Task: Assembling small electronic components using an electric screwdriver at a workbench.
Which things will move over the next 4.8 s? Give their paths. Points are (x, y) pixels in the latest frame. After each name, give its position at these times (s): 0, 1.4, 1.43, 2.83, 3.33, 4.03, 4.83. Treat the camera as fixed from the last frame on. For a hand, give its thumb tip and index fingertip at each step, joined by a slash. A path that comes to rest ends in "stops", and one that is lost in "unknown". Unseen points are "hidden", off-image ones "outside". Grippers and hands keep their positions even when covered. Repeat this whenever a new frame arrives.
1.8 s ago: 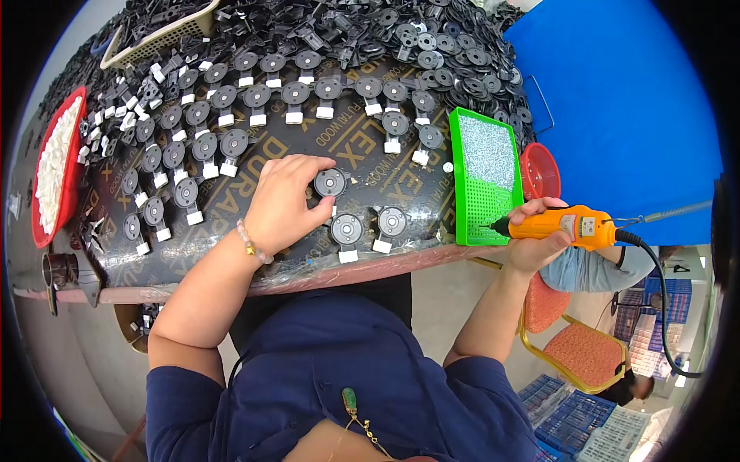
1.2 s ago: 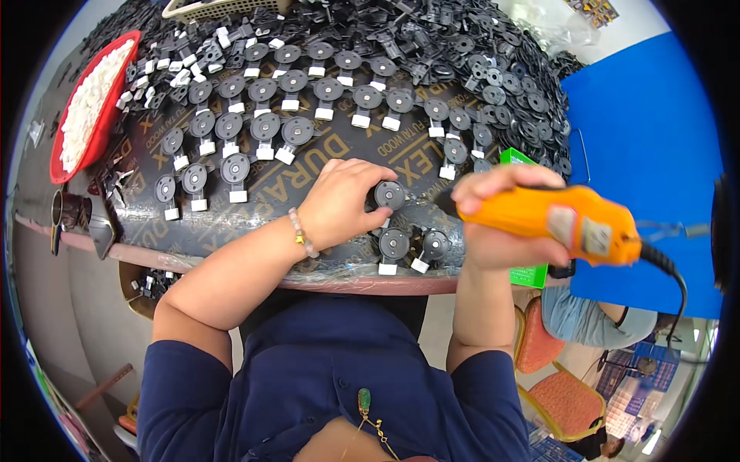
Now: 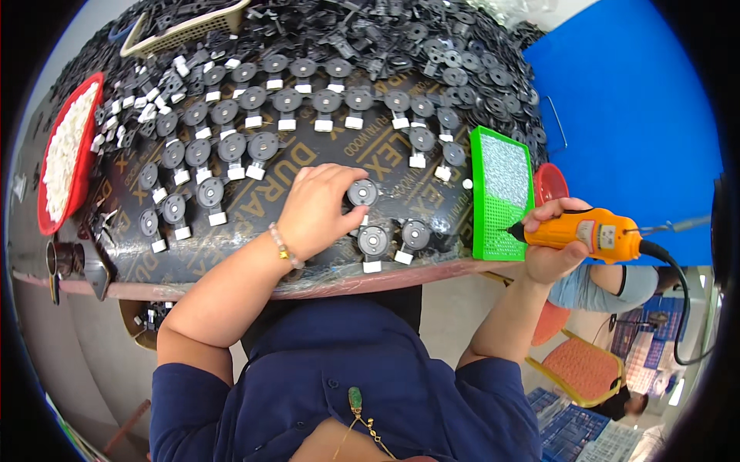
orange electric screwdriver: (578, 233) (505, 206) (497, 200) (563, 245) (563, 224) (556, 218) (576, 236)
black disc component with white tab: (362, 193) (366, 194) (365, 194) (331, 198) hidden hidden hidden
black disc component with white tab: (414, 236) (414, 236) (414, 236) (377, 232) hidden hidden hidden
black disc component with white tab: (210, 194) (210, 194) (210, 194) (210, 194) (210, 194) (210, 194) (334, 215)
left hand: (362, 210)/(363, 178) (360, 212)/(364, 173) (360, 212)/(364, 174) (375, 251)/(376, 215) (187, 325)/(162, 310) (225, 245)/(198, 181) (334, 285)/(343, 212)
right hand: (586, 259)/(564, 196) (530, 268)/(470, 164) (523, 261)/(459, 161) (585, 290)/(563, 208) (586, 259)/(557, 184) (579, 253)/(546, 176) (591, 268)/(572, 197)

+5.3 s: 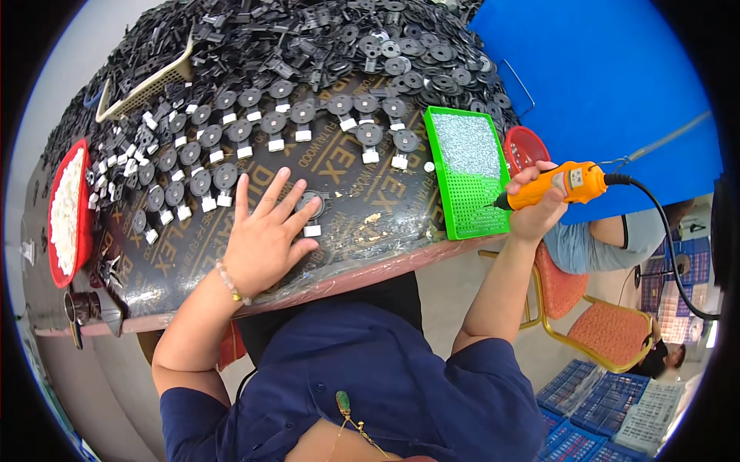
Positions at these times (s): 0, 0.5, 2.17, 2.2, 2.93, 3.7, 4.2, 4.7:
orange electric screwdriver: (555, 187) (562, 194) (550, 171) (553, 170) (551, 167) (418, 175) (396, 190) (540, 152)
black disc component with white tab: (310, 207) (332, 217) (338, 220) stops
left hand: (315, 247)/(317, 204) (330, 235)/(332, 200) (342, 239)/(336, 209) (342, 239)/(336, 209) (342, 238)/(330, 206) (346, 240)/(333, 212) stops
right hand: (564, 198)/(541, 163) (573, 207)/(549, 166) (564, 187)/(538, 144) (563, 183)/(540, 145) (560, 168)/(543, 143) (446, 217)/(374, 152) (392, 229)/(345, 178) (546, 159)/(520, 129)

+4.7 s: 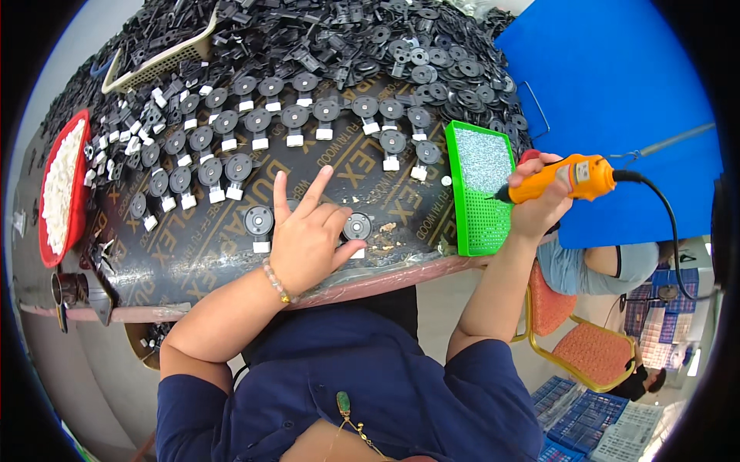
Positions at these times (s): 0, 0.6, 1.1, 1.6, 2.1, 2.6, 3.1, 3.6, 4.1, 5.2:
orange electric screwdriver: (560, 181) (558, 182) (492, 224) (455, 234) (527, 233) (571, 209) (567, 207) (576, 216) (494, 235) (437, 205)
black disc component with white tab: (356, 228) (355, 227) (358, 227) (359, 227) (344, 176) stops
black disc component with white tab: hidden hidden hidden hidden hidden (329, 246) (338, 224) (341, 227) hidden (348, 230)
left hand: (359, 244)/(346, 216) (358, 245)/(346, 211) (356, 244)/(353, 213) (356, 243)/(353, 213) (339, 213)/(327, 165) (321, 262)/(331, 232) (333, 243)/(339, 208) (347, 246)/(345, 210) (353, 252)/(358, 232) (350, 247)/(344, 213)
right hand: (566, 190)/(542, 156) (569, 189)/(550, 160) (520, 288)/(455, 186) (455, 286)/(397, 207) (550, 295)/(508, 188) (580, 219)/(564, 183) (576, 216)/(558, 182) (589, 230)/(568, 188) (534, 297)/(460, 205) (431, 252)/(379, 184)

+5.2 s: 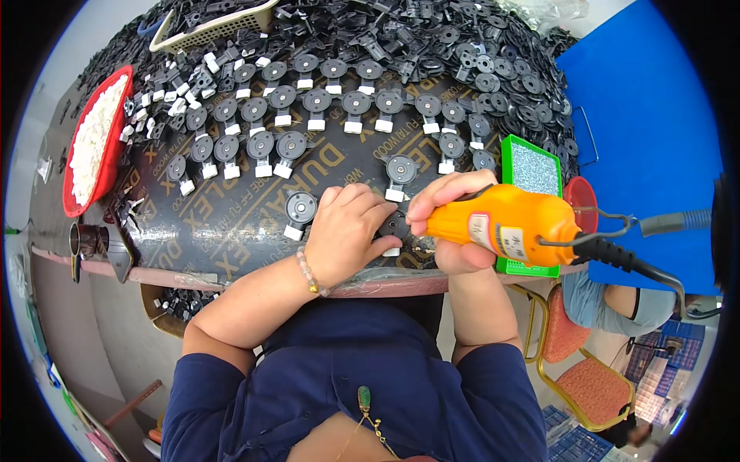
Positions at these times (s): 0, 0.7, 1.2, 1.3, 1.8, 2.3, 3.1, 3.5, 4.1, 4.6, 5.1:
orange electric screwdriver: (499, 223) (604, 236) (588, 273) (563, 265) (534, 231) (511, 226) (580, 224) (590, 249) (604, 276) (524, 247) (499, 253)
left hand: (392, 245)/(393, 210) (397, 246)/(399, 206) (403, 245)/(405, 218) (402, 246)/(405, 221) (394, 243)/(395, 225) (396, 247)/(396, 212) (394, 244)/(394, 209) (392, 241)/(394, 206) (392, 242)/(396, 207) stops
right hand: (490, 269)/(442, 189) (611, 242)/(600, 211) (592, 329)/(581, 232) (575, 329)/(547, 226) (564, 289)/(501, 198) (522, 280)/(460, 188) (588, 272)/(546, 185) (597, 269)/(574, 220) (611, 309)/(592, 235) (531, 306)/(478, 209) (492, 297)/(444, 214)

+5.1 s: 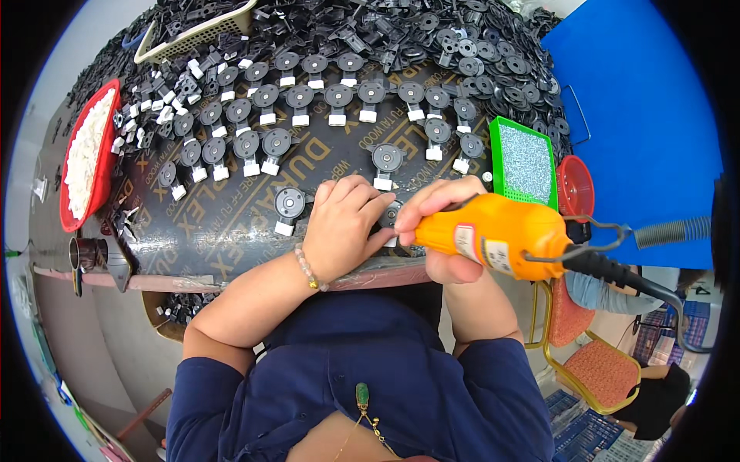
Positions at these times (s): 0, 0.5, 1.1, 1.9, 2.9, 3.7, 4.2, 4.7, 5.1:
orange electric screwdriver: (488, 233) (598, 227) (596, 233) (511, 222) (482, 201) (578, 229) (593, 234) (597, 237) (601, 245)
black disc component with white tab: (391, 216) (357, 182) (353, 167) stops
black disc component with white tab: (290, 203) (305, 217) (323, 233) (361, 224) (362, 224) (360, 225) (367, 225) stops
left hand: (387, 234)/(390, 199) (351, 203)/(347, 163) (324, 244)/(329, 209) (367, 243)/(360, 205) stops
right hand: (482, 279)/(430, 198) (607, 258)/(577, 192) (605, 247)/(588, 205) (529, 292)/(462, 183) (495, 261)/(422, 172) (586, 272)/(541, 180) (602, 247)/(584, 206) (604, 253)/(588, 209) (614, 264)/(596, 214)

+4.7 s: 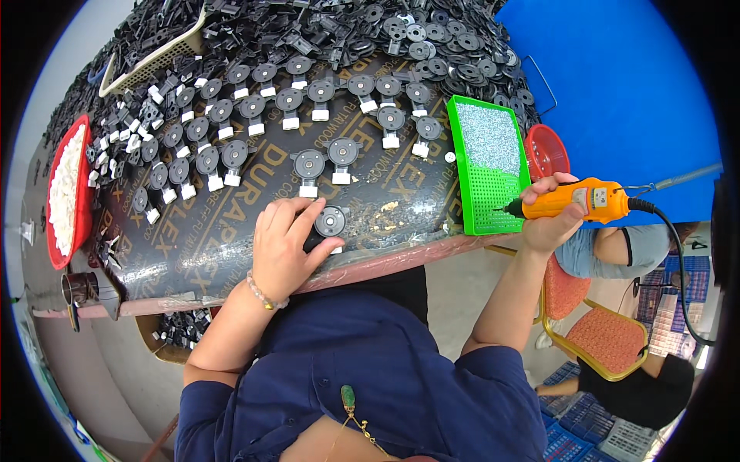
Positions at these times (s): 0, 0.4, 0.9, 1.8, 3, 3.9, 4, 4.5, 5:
orange electric screwdriver: (572, 201) (578, 207) (446, 195) (412, 173) (585, 213) (431, 212) (431, 214) (419, 219) (478, 189)
right hand: (582, 215)/(560, 174) (594, 226)/(568, 177) (472, 271)/(389, 165) (418, 219)/(355, 154) (600, 234)/(576, 178) (459, 274)/(378, 182) (457, 278)/(379, 181) (436, 279)/(362, 193) (530, 236)/(426, 167)

